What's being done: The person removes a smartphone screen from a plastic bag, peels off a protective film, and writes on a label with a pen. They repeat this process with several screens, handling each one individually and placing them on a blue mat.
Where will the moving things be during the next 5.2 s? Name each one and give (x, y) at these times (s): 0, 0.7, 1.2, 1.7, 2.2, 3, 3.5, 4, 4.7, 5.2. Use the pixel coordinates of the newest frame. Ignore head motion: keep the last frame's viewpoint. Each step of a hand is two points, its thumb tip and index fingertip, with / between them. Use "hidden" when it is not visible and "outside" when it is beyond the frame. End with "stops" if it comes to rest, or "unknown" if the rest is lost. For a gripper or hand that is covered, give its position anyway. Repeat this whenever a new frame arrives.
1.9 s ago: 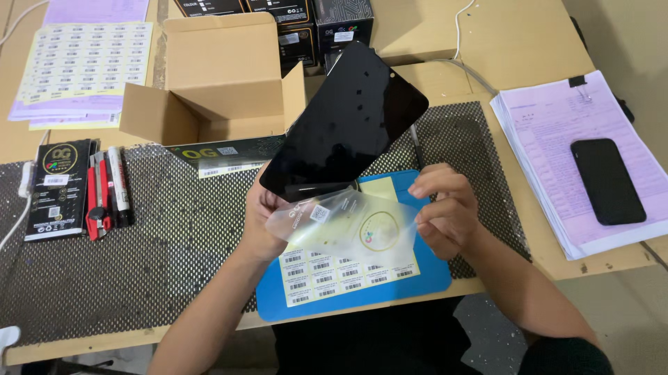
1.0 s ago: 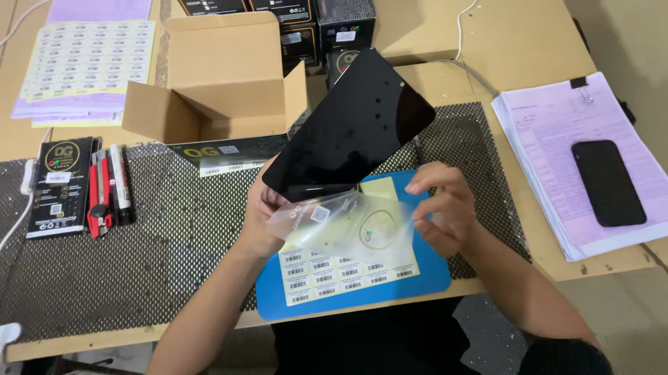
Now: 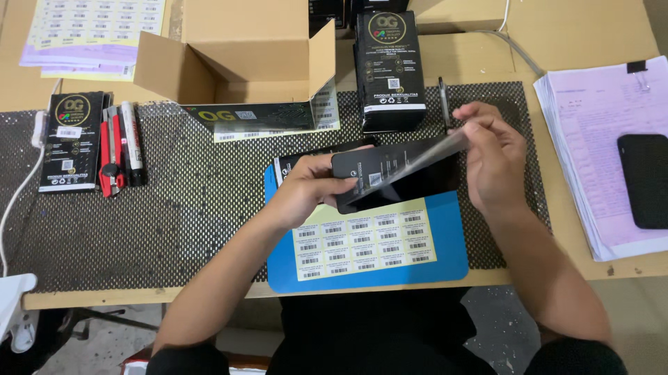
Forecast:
phone screen with orange flex cable: (397, 179) (390, 167) (379, 168) (398, 157) (406, 109) (398, 100) (386, 90) (394, 118) stops
clear printed protective film: (397, 165) (392, 157) (380, 162) (407, 155) (401, 161) (389, 185) (384, 184) (406, 148) (390, 124) (393, 124)
left hand: (357, 180)/(371, 161) (335, 145)/(354, 147) (327, 137)/(345, 141) (343, 154)/(364, 145) (348, 175)/(345, 123) (336, 174)/(329, 122) (337, 161)/(328, 118) (352, 173)/(349, 131) (354, 166)/(353, 130) (353, 170)/(352, 135)
right hand: (467, 122)/(462, 137) (471, 138)/(474, 153) (461, 152)/(462, 161) (487, 139)/(486, 147) (489, 174)/(483, 170) (483, 179)/(478, 173) (476, 198)/(472, 192) (500, 143)/(500, 153) (452, 140)/(443, 135) (399, 167)/(381, 153)

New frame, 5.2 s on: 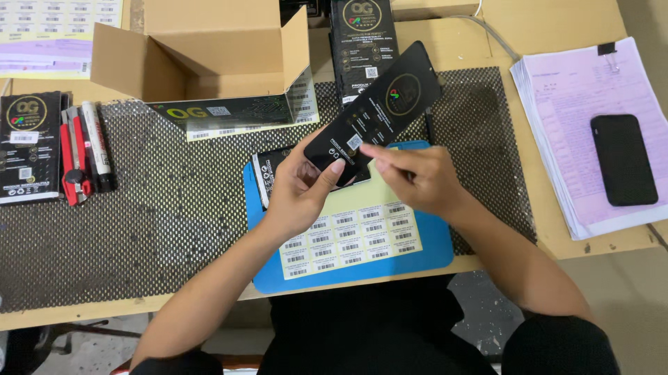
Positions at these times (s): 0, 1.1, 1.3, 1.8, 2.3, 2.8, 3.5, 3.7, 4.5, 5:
phone screen with orange flex cable: (373, 114) (379, 129) (396, 156) (403, 168) (365, 123) (363, 130) (387, 105) (383, 105) (381, 107) (426, 81)
clear printed protective film: (373, 116) (379, 131) (396, 156) hidden hidden hidden hidden hidden hidden hidden
left hand: (334, 164)/(331, 129) (331, 165)/(332, 145) (330, 170)/(348, 149) (368, 208)/(381, 194) (352, 176)/(357, 148) (373, 209)/(361, 162) (379, 205)/(384, 200) (371, 202)/(382, 218) (376, 203)/(378, 197) (380, 202)/(390, 183)
right hand: (381, 159)/(362, 146) (441, 112)/(449, 96) (449, 158)/(454, 139) (425, 136)/(437, 138) (378, 186)/(374, 143) (379, 186)/(372, 161) (396, 173)/(393, 148) (398, 175)/(392, 147) (386, 176)/(383, 148) (422, 142)/(422, 119)

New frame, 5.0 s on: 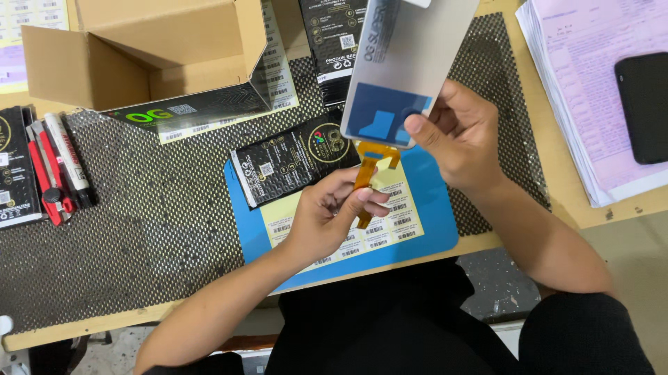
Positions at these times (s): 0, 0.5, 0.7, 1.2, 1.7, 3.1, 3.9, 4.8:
phone screen with orange flex cable: (409, 47) (434, 28) (444, 20) (402, 40) (378, 57) (306, 124) (309, 123) (365, 158)
left hand: (369, 194)/(379, 171) (386, 222)/(369, 155) (386, 228)/(376, 173) (375, 252)/(382, 239) (381, 260)/(375, 240) (292, 152)/(294, 111) (303, 148)/(306, 124) (360, 183)/(361, 176)
right hand: (412, 120)/(410, 92) (433, 85)/(433, 61) (441, 74)/(439, 47) (405, 99)/(401, 80) (393, 122)/(388, 99) (384, 198)/(392, 191) (398, 197)/(387, 180) (376, 148)/(370, 125)

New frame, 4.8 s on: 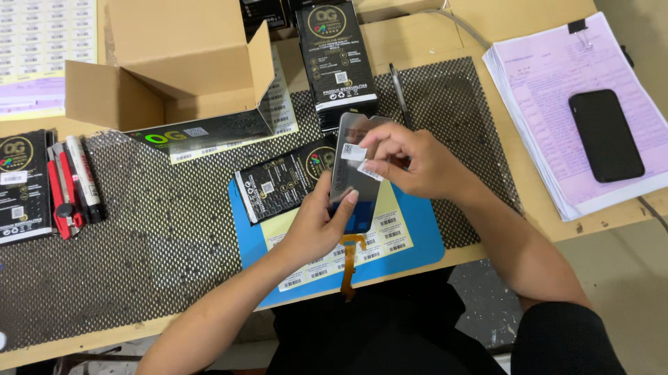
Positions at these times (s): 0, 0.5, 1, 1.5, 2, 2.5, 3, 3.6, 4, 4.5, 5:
phone screen with orange flex cable: (358, 175) (367, 181) (351, 198) (339, 179) (333, 180) (335, 182) stops
clear pen with black grip: (400, 96) (400, 96) (400, 96) (399, 97) (412, 75) (398, 166) (396, 162) (396, 162) (394, 162) (394, 162) (414, 136)
small white barcode sticker: (371, 170) (364, 172) (346, 197) (329, 177) (326, 179) (331, 184) stops
left hand: (354, 196)/(355, 192) (369, 204)/(360, 203) (346, 181)/(345, 178) (304, 176)/(319, 159) (318, 172)/(322, 167) (315, 172)/(329, 166) (334, 182)/(333, 171) (334, 181)/(333, 170) (333, 181)/(332, 172) stops
right hand: (367, 165)/(362, 146) (360, 169)/(369, 150) (351, 193)/(346, 167) (392, 119)/(399, 94) (403, 106)/(414, 95) (343, 177)/(355, 172) (342, 165)/(355, 175) (341, 163)/(353, 174) (341, 164)/(354, 175) (342, 161)/(354, 174) (369, 144)/(392, 153)

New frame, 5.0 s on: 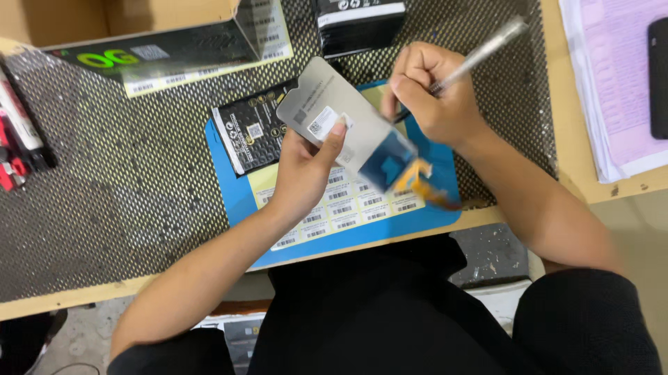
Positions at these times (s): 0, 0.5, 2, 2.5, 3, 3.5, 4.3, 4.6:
phone screen with orange flex cable: (348, 125) (353, 148) outside (390, 28) (374, 49) hidden hidden hidden
black OG plastic bag: (263, 125) (263, 125) (297, 89) (300, 94) (305, 95) (309, 96) (71, 16) (59, 18)
clear pen with black grip: (461, 69) hidden (406, 116) stops
open cardboard OG box: (136, 26) (136, 26) (136, 26) (136, 26) (136, 26) (136, 26) (136, 26) outside
small white barcode sticker: (340, 125) (344, 139) outside (397, 16) hidden hidden hidden hidden
left hand: (339, 126)/(334, 116) (314, 120)/(340, 126) (336, 124)/(294, 39) (336, 119)/(289, 42) (348, 129)/(304, 42) (309, 114)/(295, 41) (133, 57)/(144, 14) (133, 44)/(131, 16)
right hand: (393, 77)/(425, 92) (405, 89)/(386, 54) outside (420, 60)/outside (423, 57)/(434, 10) (374, 112)/(376, 63) (402, 75)/(399, 35) (377, 46)/outside

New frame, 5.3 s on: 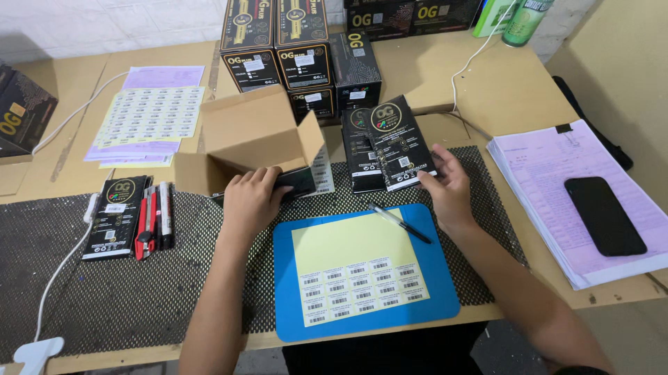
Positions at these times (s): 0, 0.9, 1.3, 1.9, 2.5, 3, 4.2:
black OG plastic bag: (398, 143) (349, 212) (356, 212) (311, 221) stops
phone screen with orange flex cable: hidden hidden (396, 188) (393, 227) (377, 181) (388, 175) (383, 178)
left hand: (288, 189)/(279, 173) (360, 220)/(348, 184) (368, 235)/(350, 183) (373, 246)/(385, 230) (378, 248)/(373, 211) (373, 243)/(383, 258) (382, 250)/(386, 244)
right hand: (418, 174)/(434, 148) (403, 221)/(388, 210) (416, 185)/(411, 199) (422, 182)/(406, 206) (396, 230)/(386, 216) (403, 229)/(394, 214) (398, 233)/(389, 223)

